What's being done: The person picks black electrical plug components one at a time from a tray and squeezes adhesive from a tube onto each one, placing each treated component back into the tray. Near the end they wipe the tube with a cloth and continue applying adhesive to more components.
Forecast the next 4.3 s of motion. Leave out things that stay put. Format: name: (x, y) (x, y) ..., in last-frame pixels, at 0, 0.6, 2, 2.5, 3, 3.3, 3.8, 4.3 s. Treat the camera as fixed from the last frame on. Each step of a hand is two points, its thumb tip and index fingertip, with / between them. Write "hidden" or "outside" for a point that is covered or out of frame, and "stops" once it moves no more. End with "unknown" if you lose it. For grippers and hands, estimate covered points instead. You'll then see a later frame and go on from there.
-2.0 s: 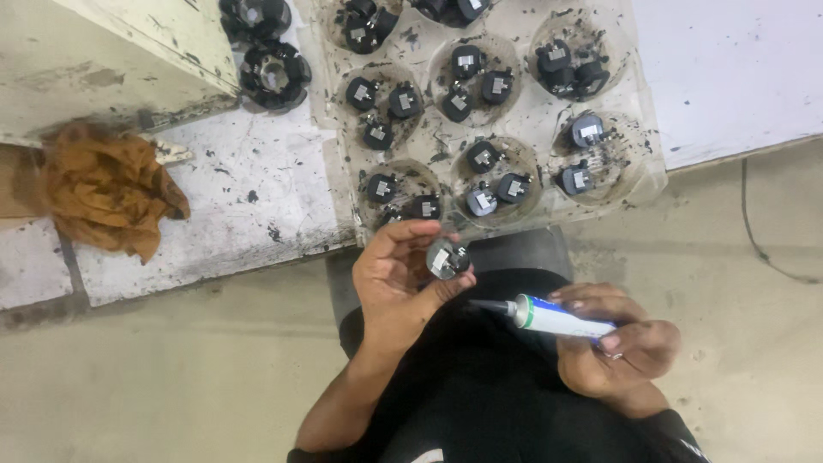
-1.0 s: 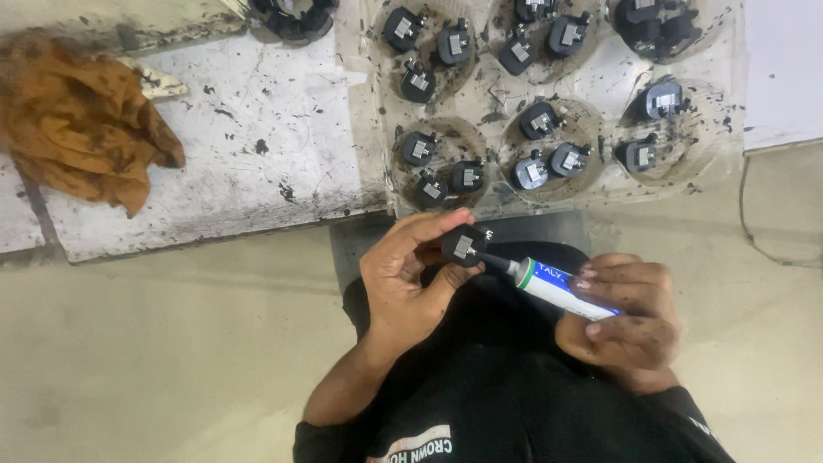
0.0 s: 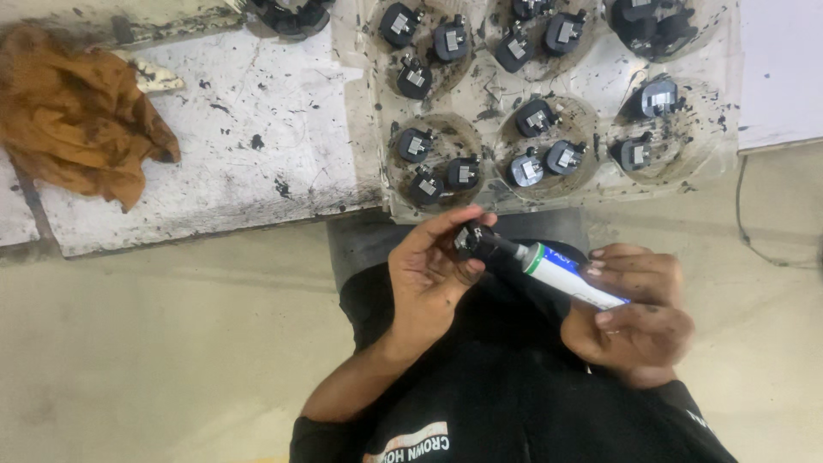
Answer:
white and blue adhesive tube: (566, 277) (580, 283) outside (798, 294) (776, 279) (698, 261) (555, 300) (543, 306)
black plug component: (475, 240) (494, 251) (688, 158) (685, 150) stops
black plug component: (634, 5) (634, 5) (634, 5) (634, 5) (614, 61) (596, 111) (464, 259) (447, 267)
left hand: (488, 262)/(472, 214) (489, 277)/(501, 228) (686, 176)/(684, 148) (662, 23)/outside unknown
right hand: (578, 290)/(620, 310) (583, 299)/(627, 313) outside (802, 297)/outside (781, 283)/(822, 316) (712, 273)/(751, 293) (569, 312)/(614, 324) (546, 324)/(581, 336)

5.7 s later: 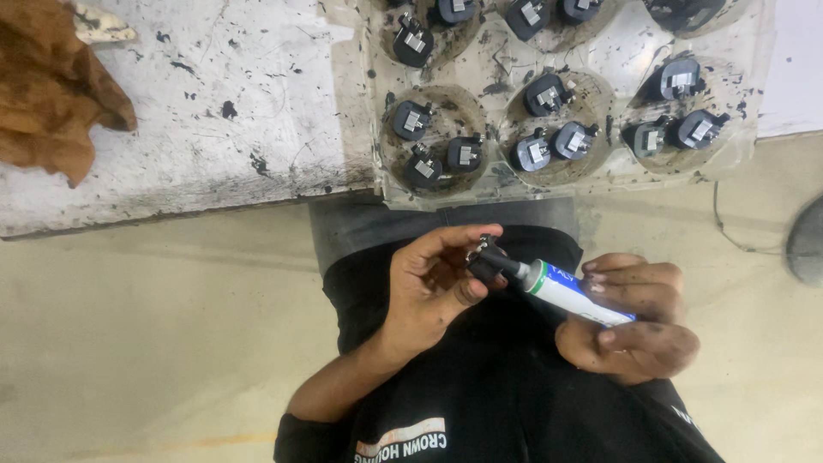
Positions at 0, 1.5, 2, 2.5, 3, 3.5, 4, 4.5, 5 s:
white and blue adhesive tube: (568, 293) (747, 276) (747, 262) (754, 279) (631, 265) (572, 282) (574, 283) (581, 284) (608, 291)
black plug component: (669, 8) (669, 8) (624, 61) (570, 127) (503, 208) (467, 243) (480, 242) (484, 238) (501, 244)
right hand: (576, 306)/(626, 324) (756, 283)/(797, 312) (758, 269)/(795, 298) (756, 282)/(789, 309) (639, 274)/(694, 289) (586, 287)/(630, 315) (593, 289)/(626, 317) (597, 293)/(633, 320) (614, 295)/(666, 322)

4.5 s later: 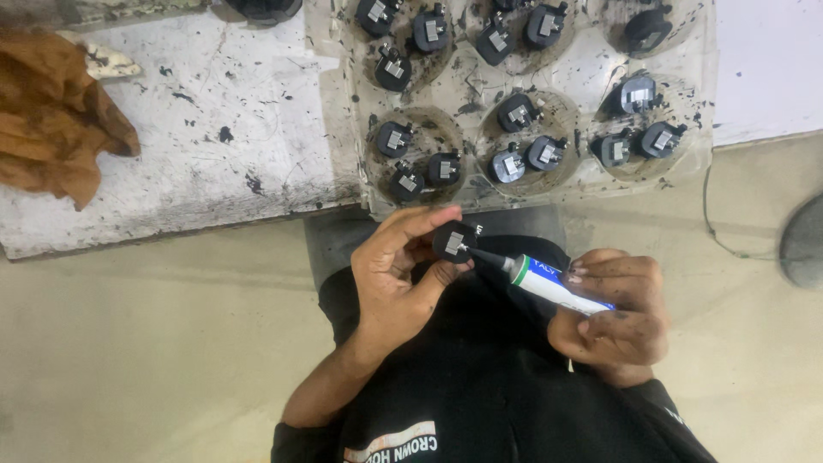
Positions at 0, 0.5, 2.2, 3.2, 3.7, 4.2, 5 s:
white and blue adhesive tube: (552, 284) (575, 289) (684, 276) (702, 257) (631, 262) (575, 277) (565, 280)
black plug component: (454, 242) (471, 247) hidden hidden (611, 16) stops
black plug component: (647, 28) (647, 28) (647, 28) (733, 29) (496, 217) (464, 227) (471, 232)
left hand: (463, 257)/(455, 210) (481, 273)/(474, 220) unknown
right hand: (567, 292)/(598, 315) (581, 293)/(627, 315) (700, 284)/(738, 313) (706, 267)/(744, 295) (636, 269)/(685, 283) (587, 279)/(628, 307) (575, 288)/(610, 309)

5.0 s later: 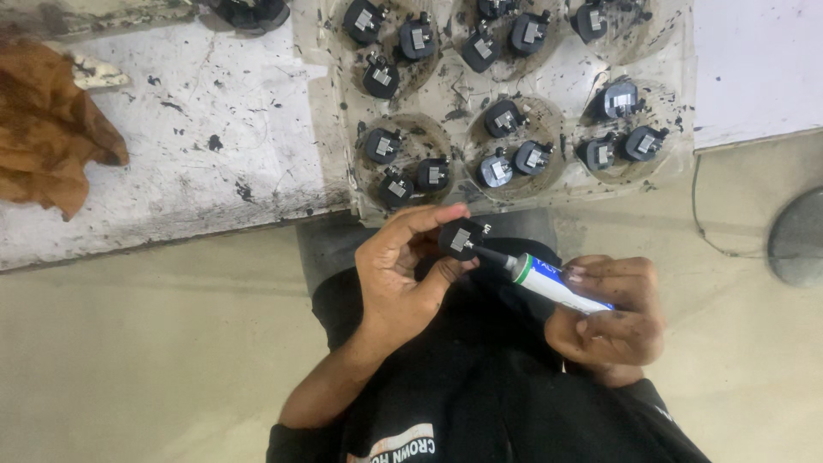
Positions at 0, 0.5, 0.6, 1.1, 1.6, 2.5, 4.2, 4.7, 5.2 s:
white and blue adhesive tube: (552, 283) (553, 287) (551, 287) (572, 281) (567, 283) (708, 330) (584, 255) (367, 262) (223, 294)
stained orange cloth: (51, 123) (51, 123) (51, 123) (51, 123) (51, 123) (51, 123) (51, 123) (51, 123) (1, 107)
black plug component: (459, 238) (458, 238) (460, 237) (479, 257) (481, 257) (527, 160) (628, 12) stops
left hand: (463, 257)/(460, 211) (466, 259)/(457, 210) (472, 258)/(460, 209) (473, 280)/(485, 230) (476, 278)/(486, 237) (536, 184)/(536, 136) unknown
right hand: (561, 291)/(595, 311) (558, 301)/(595, 320) (559, 295)/(594, 317) (584, 281)/(625, 307) (579, 283)/(610, 310) (709, 351)/(751, 362) (590, 263)/(636, 279) (382, 267)/(415, 274) (247, 289)/(256, 300)

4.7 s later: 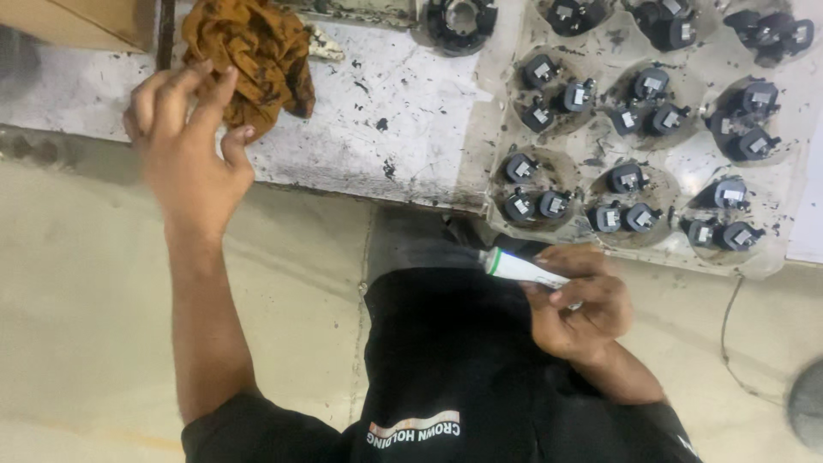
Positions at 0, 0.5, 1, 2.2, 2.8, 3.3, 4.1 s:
white and blue adhesive tube: (519, 269) (410, 254) (345, 166) (379, 216) (393, 222) (395, 224) (409, 238)
stained orange cloth: (251, 58) (241, 64) (292, 123) (323, 158) (344, 166) (325, 193) (343, 200)
left hand: (238, 129)/(234, 87) (208, 91)/(200, 78) (289, 172)/(264, 140) (326, 209)/(314, 206) (337, 223)/(331, 202) (331, 251)/(315, 243) (353, 254)/(336, 247)
right hand: (529, 277)/(565, 289) (425, 258)/(445, 266) (358, 174)/(376, 170) (385, 217)/(395, 196) (399, 226)/(405, 207) (418, 232)/(418, 219) (442, 230)/(453, 215)

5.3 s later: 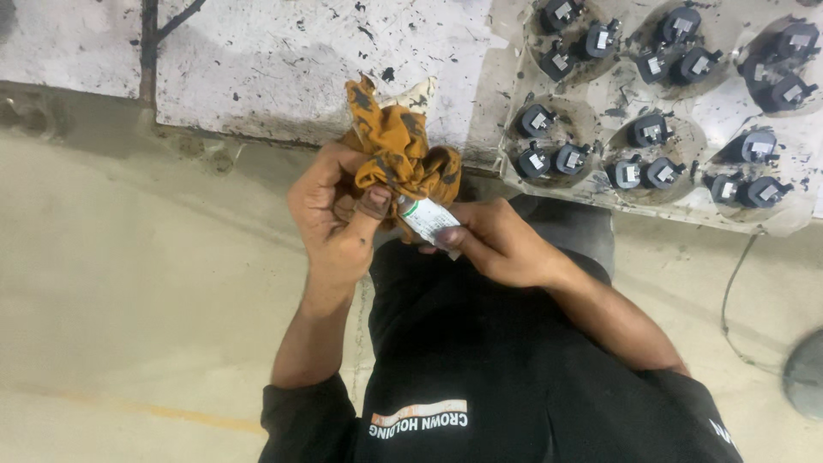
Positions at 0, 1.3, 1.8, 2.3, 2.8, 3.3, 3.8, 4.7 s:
white and blue adhesive tube: (428, 220) (428, 222) (427, 228) (429, 227) (445, 244) (446, 250) (453, 248) (476, 251)
stained orange cloth: (399, 148) (404, 160) (398, 163) (391, 159) (432, 177) (425, 169) (436, 180) (478, 174)
left hand: (386, 183)/(375, 180) (385, 185)/(379, 187) (381, 193)/(376, 181) (372, 193)/(368, 189) (421, 212)/(408, 205) (399, 194)/(394, 193) (415, 199)/(410, 197) (443, 166)/(454, 160)
right hand: (448, 229)/(435, 235) (437, 238)/(428, 247) (434, 241)/(419, 243) (451, 251)/(431, 241) (457, 271)/(442, 280) (463, 291)/(441, 270) (474, 280)/(453, 267) (486, 302)/(481, 298)

